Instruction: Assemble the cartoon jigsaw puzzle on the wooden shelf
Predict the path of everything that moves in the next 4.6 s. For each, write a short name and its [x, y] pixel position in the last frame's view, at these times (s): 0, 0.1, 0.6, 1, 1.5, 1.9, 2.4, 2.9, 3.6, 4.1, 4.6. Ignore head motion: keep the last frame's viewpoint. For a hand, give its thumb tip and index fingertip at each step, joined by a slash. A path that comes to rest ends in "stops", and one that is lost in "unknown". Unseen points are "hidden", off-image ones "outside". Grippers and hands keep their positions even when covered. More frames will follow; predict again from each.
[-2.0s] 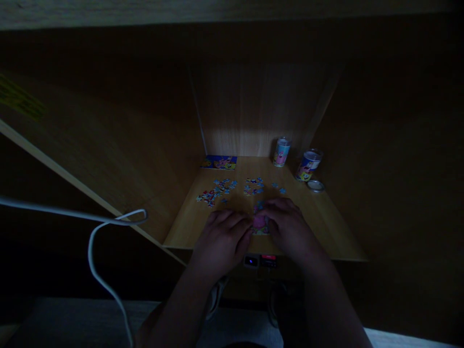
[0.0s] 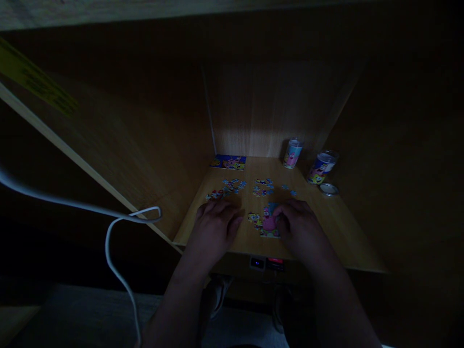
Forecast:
yellow cartoon puzzle piece: hidden hidden hidden hidden hidden hidden hidden [249, 207] [260, 213] [260, 218] hidden
left hand: [240, 218]/[241, 214] [238, 217]/[240, 214] [259, 214]/[264, 198] [262, 215]/[266, 198] [238, 202]/[245, 198] [242, 206]/[242, 205] [245, 207]/[241, 204] [249, 207]/[249, 209] [254, 218]/[259, 220] [259, 233]/[264, 233] [260, 235]/[264, 234]
right hand: [281, 216]/[274, 220] [280, 216]/[274, 219] [280, 217]/[273, 218] [280, 217]/[274, 219] [280, 216]/[274, 220] [280, 217]/[273, 219] [279, 217]/[273, 220] [280, 214]/[272, 211] [266, 215]/[263, 213] [266, 217]/[260, 216] [264, 219]/[261, 221]

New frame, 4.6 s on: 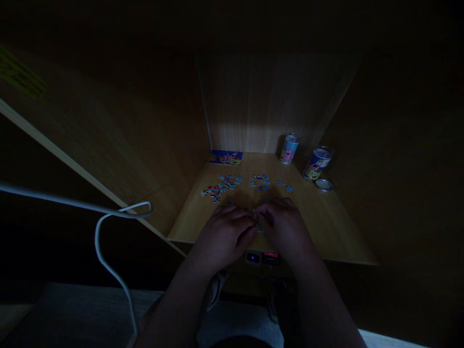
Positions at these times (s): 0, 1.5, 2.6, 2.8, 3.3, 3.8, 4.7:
left hand: [255, 230]/[259, 229] [231, 207]/[239, 206] [202, 192]/[199, 190] [196, 193]/[193, 190] [215, 207]/[223, 191] [225, 217]/[239, 198] [234, 207]/[240, 194]
right hand: [259, 214]/[257, 217] [279, 209]/[270, 206] [279, 212]/[266, 211] [279, 211]/[266, 211] [278, 211]/[266, 212] [275, 209]/[266, 212] [274, 209]/[266, 213]

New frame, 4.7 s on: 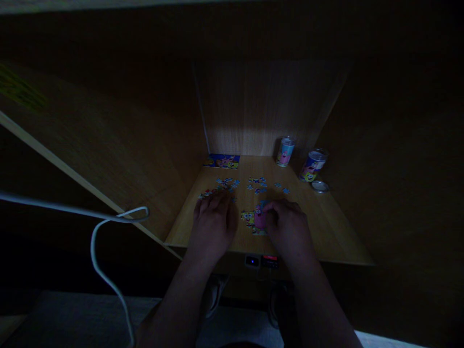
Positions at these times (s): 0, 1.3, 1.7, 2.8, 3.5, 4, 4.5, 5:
yellow and blue puzzle piece: hidden hidden [253, 178] [247, 186] [246, 214] stops
left hand: [232, 211]/[237, 198] [247, 223]/[252, 225] [249, 224]/[251, 228] [238, 211]/[239, 199] [245, 219]/[247, 215] [243, 225]/[244, 221] stops
right hand: [271, 212]/[263, 216] [261, 179]/[259, 181] [251, 182]/[253, 175] [247, 185]/[246, 185] [255, 209]/[257, 208] [263, 215]/[262, 217] stops

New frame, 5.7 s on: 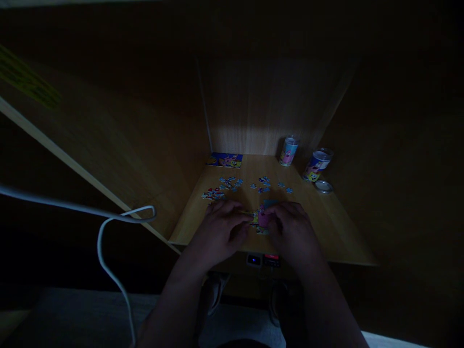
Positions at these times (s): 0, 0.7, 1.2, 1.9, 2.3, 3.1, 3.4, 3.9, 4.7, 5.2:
left hand: [244, 227]/[254, 221] [199, 217]/[212, 200] [227, 215]/[231, 202] [239, 219]/[242, 215] [237, 220]/[237, 216] [236, 222]/[237, 214] [235, 221]/[237, 218] [234, 217]/[237, 217] [238, 217]/[239, 215] [239, 216]/[240, 214]

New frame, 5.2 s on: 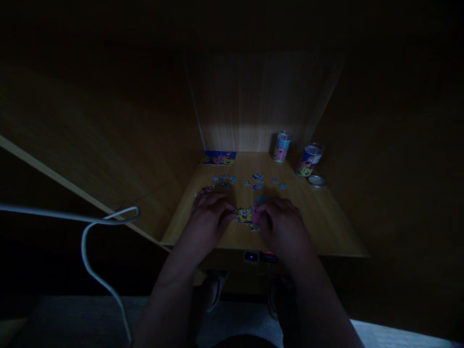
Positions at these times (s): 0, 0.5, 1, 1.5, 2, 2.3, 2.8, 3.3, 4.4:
left hand: [232, 215]/[233, 212] [234, 215]/[235, 212] [226, 215]/[239, 215] [226, 213]/[240, 211] [229, 218]/[241, 218] [231, 217]/[242, 218] [226, 215]/[239, 213] [228, 216]/[239, 212] [232, 218]/[243, 218]
right hand: [263, 213]/[258, 219] [263, 214]/[258, 219] [262, 213]/[257, 218] [262, 214]/[257, 218] [262, 214]/[258, 219] [262, 213]/[257, 219] [262, 214]/[257, 218] [262, 214]/[255, 217] [271, 210]/[266, 207]

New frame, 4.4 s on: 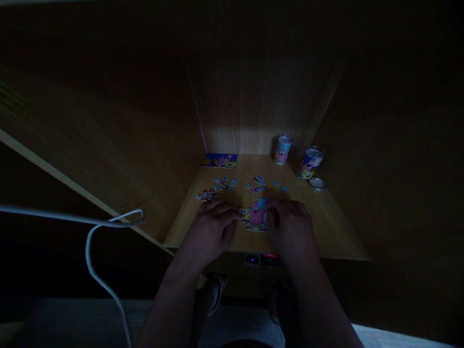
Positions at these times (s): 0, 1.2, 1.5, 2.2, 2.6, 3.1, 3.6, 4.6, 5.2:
left hand: [234, 220]/[245, 220] [240, 226]/[250, 220] [214, 212]/[226, 199] [212, 210]/[218, 203] [203, 213]/[214, 202] [190, 217]/[201, 200] [199, 204]/[203, 204] [223, 211]/[229, 202] [231, 217]/[226, 211]

